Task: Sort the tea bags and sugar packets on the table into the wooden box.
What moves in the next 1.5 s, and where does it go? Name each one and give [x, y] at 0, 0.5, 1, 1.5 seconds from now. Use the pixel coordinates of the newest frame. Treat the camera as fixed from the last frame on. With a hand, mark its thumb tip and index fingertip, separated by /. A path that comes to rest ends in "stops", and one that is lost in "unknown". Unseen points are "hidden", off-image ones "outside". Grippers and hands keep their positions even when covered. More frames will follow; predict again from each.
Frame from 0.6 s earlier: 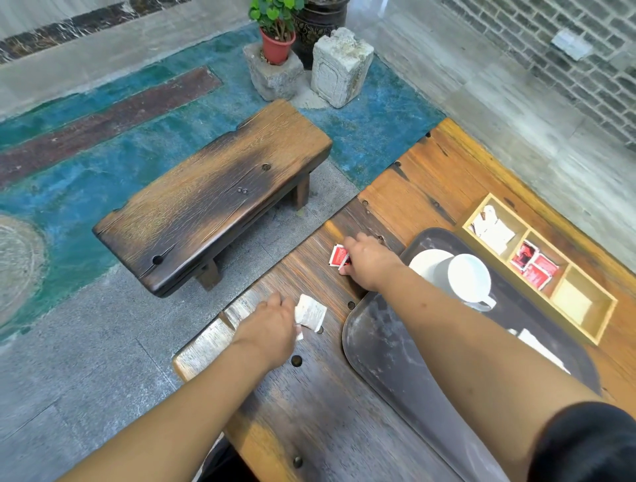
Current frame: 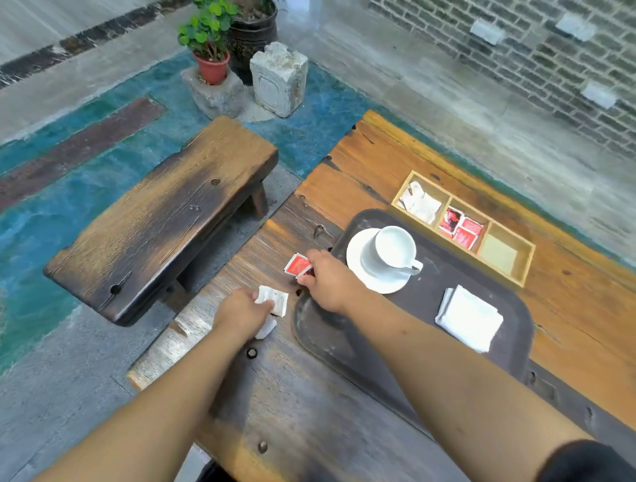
red tea bag packets: [298, 265] [445, 217] [498, 228] [462, 228]
white sugar packets: [270, 305] [341, 221] [430, 195] [428, 202]
left hand: [271, 300]/[260, 308] [341, 222]/[336, 221] [430, 195]/[427, 189] [424, 200]/[423, 192]
right hand: [300, 275]/[304, 263] [436, 222]/[442, 226] [494, 231]/[489, 232] [470, 233]/[467, 228]

